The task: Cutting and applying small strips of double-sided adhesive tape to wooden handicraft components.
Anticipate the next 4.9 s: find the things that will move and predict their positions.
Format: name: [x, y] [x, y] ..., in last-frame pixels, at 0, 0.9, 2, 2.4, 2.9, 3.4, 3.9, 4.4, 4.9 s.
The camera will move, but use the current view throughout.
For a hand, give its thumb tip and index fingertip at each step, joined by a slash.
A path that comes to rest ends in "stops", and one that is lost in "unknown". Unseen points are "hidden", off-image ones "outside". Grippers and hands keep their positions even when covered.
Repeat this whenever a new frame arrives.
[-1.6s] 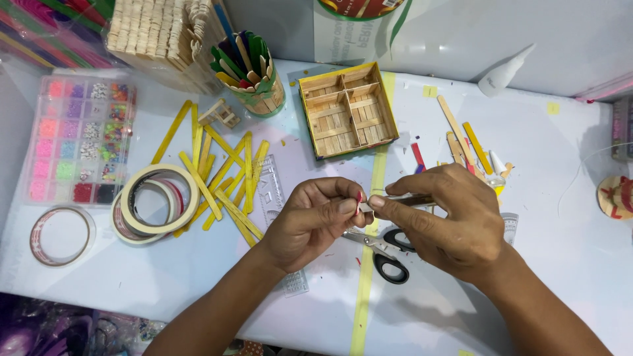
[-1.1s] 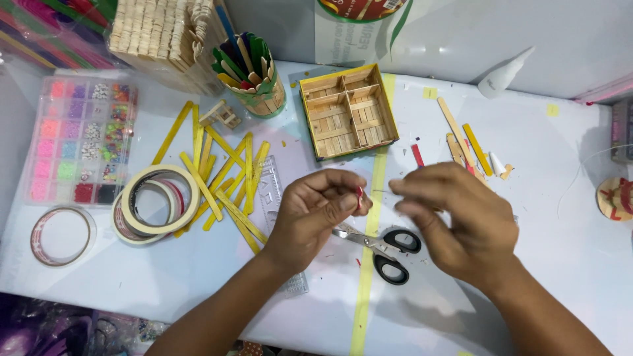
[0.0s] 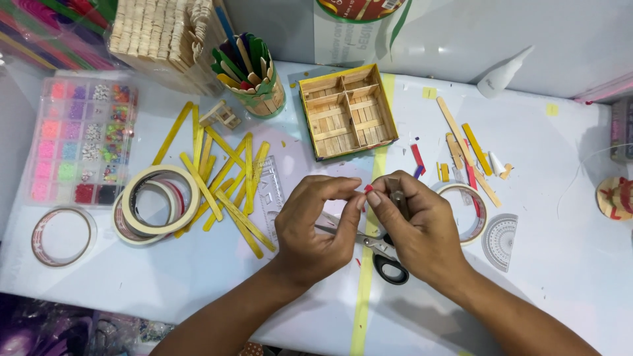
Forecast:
small red craft stick piece: [368, 190] [353, 179] [366, 193] [366, 194] [360, 191] [360, 190] [360, 189] [360, 184] [377, 199]
metal nail clipper: [398, 201] [408, 203] [377, 197] [376, 198] [376, 200] [396, 199] [400, 196] [432, 183] [419, 191]
left hand: [360, 194]/[355, 185] [346, 186]/[338, 164] [357, 196]/[369, 169] [357, 197]/[369, 169] [352, 195]/[366, 166] [352, 196]/[366, 165] [351, 195]/[367, 165] [354, 194]/[348, 150] [372, 201]/[364, 158]
right hand: [373, 195]/[373, 197] [383, 202]/[381, 221] [391, 197]/[377, 204] [388, 197]/[376, 202] [388, 202]/[379, 195] [383, 196]/[374, 196] [390, 194]/[374, 192] [410, 175]/[398, 167] [390, 199]/[386, 198]

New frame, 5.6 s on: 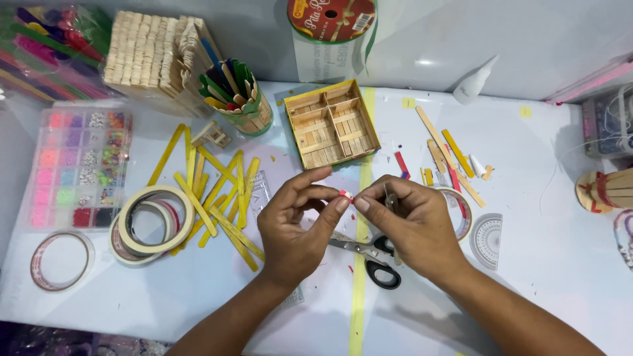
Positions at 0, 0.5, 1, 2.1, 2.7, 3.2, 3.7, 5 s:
small red craft stick piece: [346, 196] [346, 197] [345, 210] [380, 235] [383, 240] [383, 239] [382, 239] [388, 239]
metal nail clipper: [392, 202] [394, 202] [397, 212] [389, 233] [397, 236] stops
left hand: [345, 201]/[329, 169] [339, 196]/[338, 191] [340, 210]/[339, 206] [374, 230]/[376, 235] [376, 234]/[380, 239] stops
right hand: [357, 204]/[358, 204] [357, 212]/[364, 206] [364, 209]/[367, 220] [397, 235]/[388, 231] [402, 238]/[399, 231] stops

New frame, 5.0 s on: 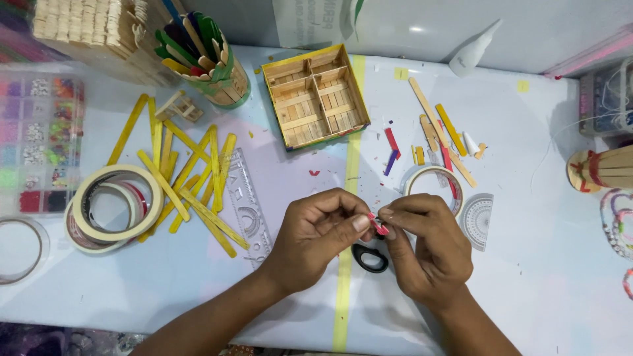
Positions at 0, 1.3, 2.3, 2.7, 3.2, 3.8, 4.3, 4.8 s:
small red craft stick piece: [378, 224] [372, 226] [376, 232] [377, 233] [379, 233] [366, 213] [368, 211] [364, 206]
metal nail clipper: [386, 223] [387, 221] [387, 225] [387, 225] [388, 227] [401, 223] [411, 220] [403, 223]
left hand: [367, 222]/[371, 226] [365, 220]/[365, 228] [366, 224]/[368, 231] [367, 225]/[369, 232] [368, 226]/[372, 233] [356, 212]/[353, 216] [359, 213]/[359, 217] [363, 213]/[357, 216]
right hand: [389, 223]/[389, 215] [397, 222]/[396, 214] [387, 229]/[394, 229] [388, 231]/[395, 230] [393, 227]/[394, 228] [401, 211]/[389, 203] [382, 218]/[381, 220] [375, 217]/[375, 220]

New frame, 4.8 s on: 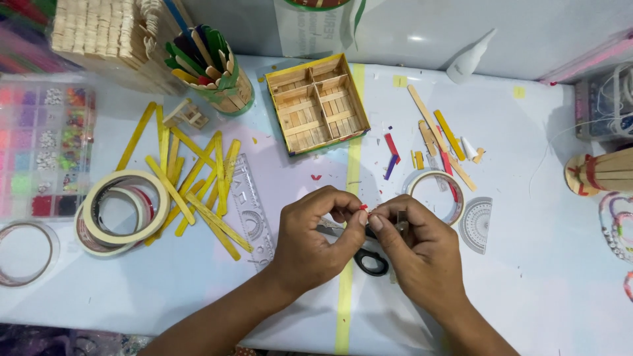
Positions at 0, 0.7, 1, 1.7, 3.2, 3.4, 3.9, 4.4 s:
small red craft stick piece: [364, 209] [348, 192] [356, 192] [354, 197] [361, 195] stops
yellow and clear utility knife: hidden [471, 279] [390, 216] [393, 211] [428, 235] [456, 225] [414, 248] [406, 249]
left hand: [363, 216]/[358, 218] [343, 193]/[340, 198] [348, 196]/[339, 207] [355, 195]/[354, 189] [356, 226]/[358, 203] stops
right hand: [376, 220]/[375, 223] [363, 279]/[371, 258] [395, 239]/[378, 198] [403, 227]/[385, 190] [446, 251]/[413, 212] [445, 274]/[442, 201] [394, 237]/[399, 223] [384, 240]/[391, 225]

